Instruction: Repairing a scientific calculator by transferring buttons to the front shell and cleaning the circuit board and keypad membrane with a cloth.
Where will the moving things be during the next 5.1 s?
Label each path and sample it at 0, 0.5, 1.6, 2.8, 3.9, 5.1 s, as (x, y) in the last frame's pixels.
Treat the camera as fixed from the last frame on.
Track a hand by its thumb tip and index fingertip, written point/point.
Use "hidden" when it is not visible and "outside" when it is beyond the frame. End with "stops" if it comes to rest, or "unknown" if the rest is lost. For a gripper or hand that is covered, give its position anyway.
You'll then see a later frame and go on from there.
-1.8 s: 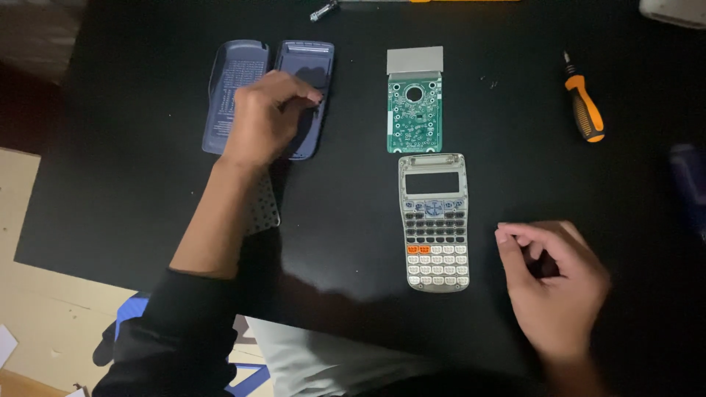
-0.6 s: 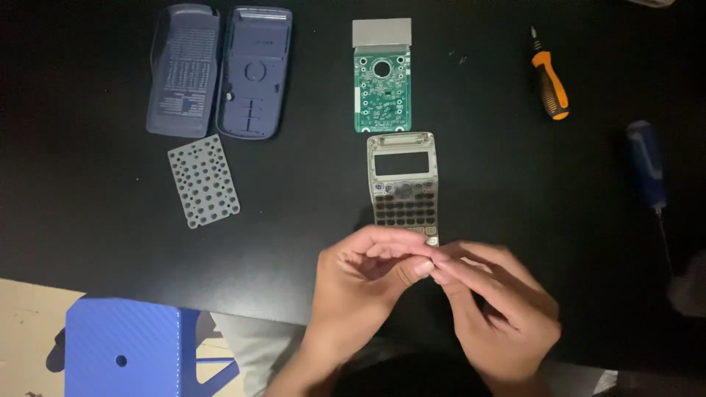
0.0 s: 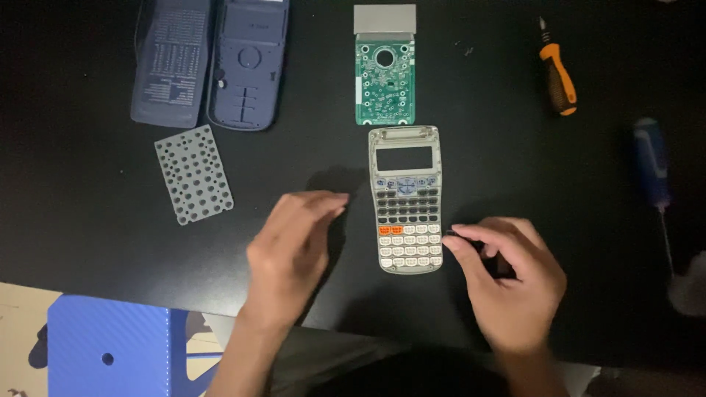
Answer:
small black calculator button: (449, 233) (433, 214) hidden hidden hidden hidden
small black calculator button: hidden hidden hidden hidden (343, 214) (419, 214)
left hand: (327, 208)/(343, 204) (344, 221)/(363, 211) (352, 221)/(348, 194) (401, 289)/(385, 258) (353, 222)/(341, 200) (415, 225)/(417, 206)
right hand: (448, 236)/(457, 228) (434, 221)/(441, 212) (447, 213)/(454, 207) (436, 259)/(438, 252) (431, 215)/(437, 203) (462, 208)/(466, 210)

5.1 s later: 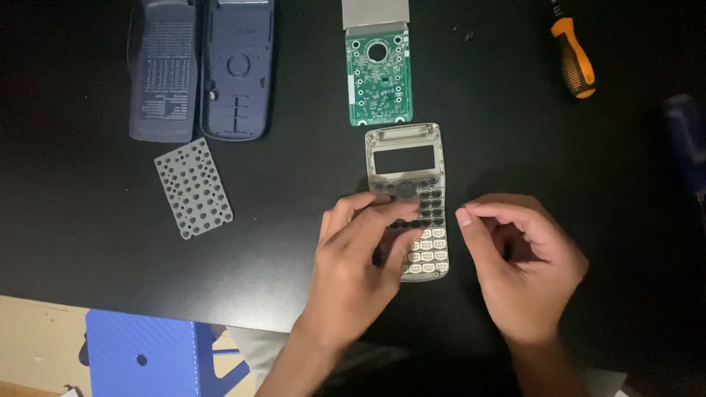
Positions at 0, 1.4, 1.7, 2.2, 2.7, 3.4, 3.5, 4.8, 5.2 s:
small black calculator button: hidden hidden hidden hidden hidden (419, 302) (420, 309) (414, 224) (413, 219)
left hand: (413, 231)/(414, 211) (188, 106)/(213, 79) (199, 93)/(218, 86) (212, 81)/(227, 86) (227, 87)/(233, 80) (411, 300)/(420, 252) (415, 311)/(424, 264) (317, 251)/(304, 246) (322, 253)/(306, 249)
right hand: (465, 210)/(469, 212) (466, 208)/(466, 213) (463, 208)/(466, 213) (462, 210)/(465, 215) (464, 211)/(467, 214) (413, 304)/(421, 293) (419, 310)/(423, 302) (414, 230)/(419, 221) (405, 225)/(419, 218)

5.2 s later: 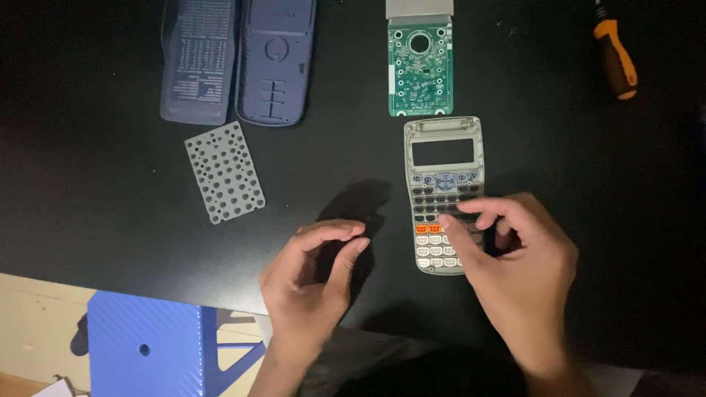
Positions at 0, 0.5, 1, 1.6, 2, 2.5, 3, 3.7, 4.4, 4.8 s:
small black calculator button: hidden (370, 223) (381, 233) (381, 233) (383, 235) (396, 232) (439, 214) hidden hidden hidden
small black calculator button: (301, 68) (301, 68) (301, 68) (301, 68) (301, 68) (301, 68) (301, 68) (301, 68) (306, 66) (315, 103)
left hand: (363, 240)/(350, 234) (365, 247)/(329, 214) (384, 244)/(341, 188) (392, 246)/(364, 200) (388, 245)/(366, 204) (396, 239)/(380, 203) (443, 223)/(426, 179) (393, 177)/(379, 140) (294, 76)/(303, 45) (308, 107)/(329, 92)
right hand: (444, 216)/(459, 209) (468, 210)/(476, 207) (507, 216)/(510, 218) (507, 218)/(512, 221) (506, 219)/(509, 222) (504, 220)/(509, 222) (505, 220)/(508, 223) (503, 220)/(506, 223) stops

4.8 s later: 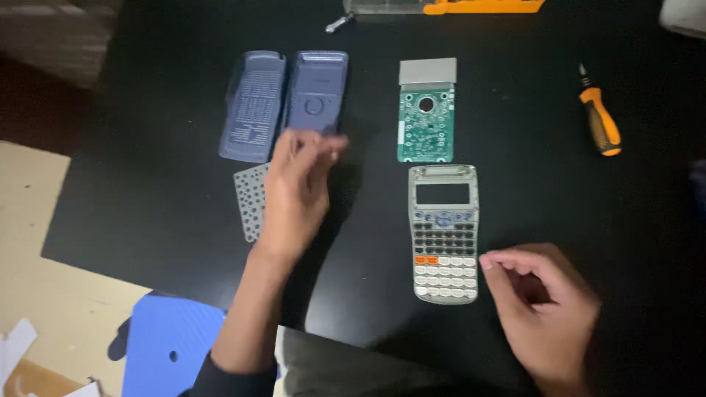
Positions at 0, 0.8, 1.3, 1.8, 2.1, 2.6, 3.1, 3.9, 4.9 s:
calculator front shell with keys: (445, 233) (445, 233) (445, 233) (445, 233) (445, 233) (457, 225) (490, 213) (512, 165) (482, 167)
small black calculator button: (335, 151) (425, 231) (427, 235) hidden hidden hidden hidden hidden hidden
left hand: (329, 155)/(345, 144) (406, 255)/(419, 233) (403, 254)/(424, 233) (420, 247)/(404, 204) (422, 249)/(400, 199) (455, 301)/(416, 209) (477, 296)/(447, 217) (425, 58)/(414, 16) (422, 71)/(412, 40)
right hand: (490, 259)/(490, 261) (490, 259)/(491, 261) (489, 258)/(493, 261) (489, 258)/(491, 262) (491, 258)/(493, 261) (485, 181)/(483, 152) (510, 157)/(520, 140) (530, 115)/(534, 97) (509, 124)/(512, 119)

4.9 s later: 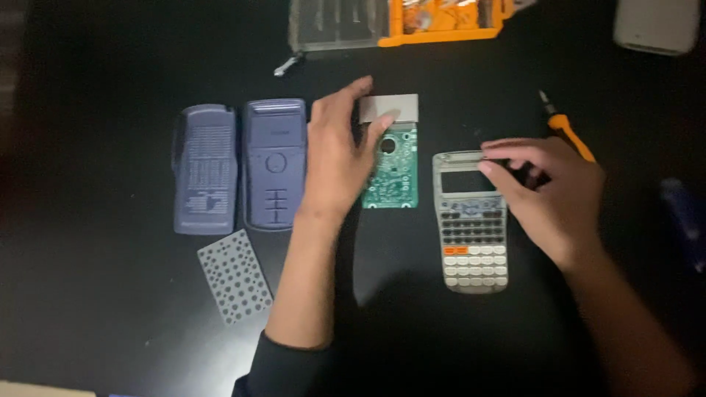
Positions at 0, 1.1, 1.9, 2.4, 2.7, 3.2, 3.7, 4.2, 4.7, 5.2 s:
green circuit board with LCD: (389, 152) (413, 164) (469, 189) (306, 143) (315, 163) (336, 163) (355, 145) (354, 158) (349, 155) (336, 140)
gray cleaning cloth: outside outside outside outside outside hidden hidden hidden (355, 208) (320, 187)
left hand: (387, 120)/(370, 88) (407, 124)/(383, 67) (452, 149)/(441, 104) (304, 104)/(320, 74) (234, 115)/(342, 73) (264, 110)/(326, 51) (284, 108)/(308, 57) (281, 99)/(323, 36) (280, 109)/(317, 48) (269, 102)/(317, 42)
right hand: (483, 165)/(486, 161) (500, 159)/(488, 143) (498, 180)/(492, 145) (583, 124)/(574, 115) (569, 126)/(568, 115) (561, 143)/(582, 112) outside outside (365, 197)/(325, 188) (320, 151)/(297, 147)

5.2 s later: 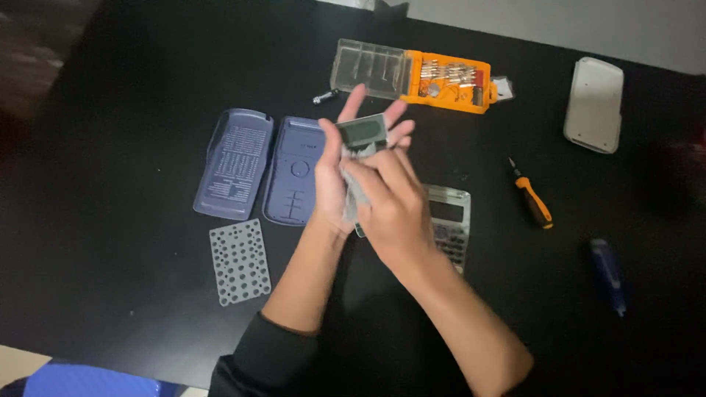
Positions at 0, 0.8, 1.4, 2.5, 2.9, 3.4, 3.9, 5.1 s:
green circuit board with LCD: (367, 160) (365, 176) (356, 163) (370, 153) (373, 159) (385, 172) (379, 167) (471, 228)
gray cleaning cloth: (354, 190) (386, 153) (365, 174) (370, 141) (382, 134) (369, 129) (366, 148) (606, 280)
left hand: (328, 120)/(370, 87) (324, 115)/(376, 86) (316, 117)/(331, 86) (344, 114)/(389, 89) (337, 115)/(386, 89) (338, 117)/(403, 97) (322, 124)/(392, 103) (471, 181)/(482, 169)
right hand: (362, 161)/(348, 154) (399, 136)/(381, 120) (353, 187)/(356, 153) (373, 173)/(363, 137) (391, 175)/(373, 137) (393, 164)/(365, 137) (367, 189)/(348, 165) (482, 229)/(488, 186)

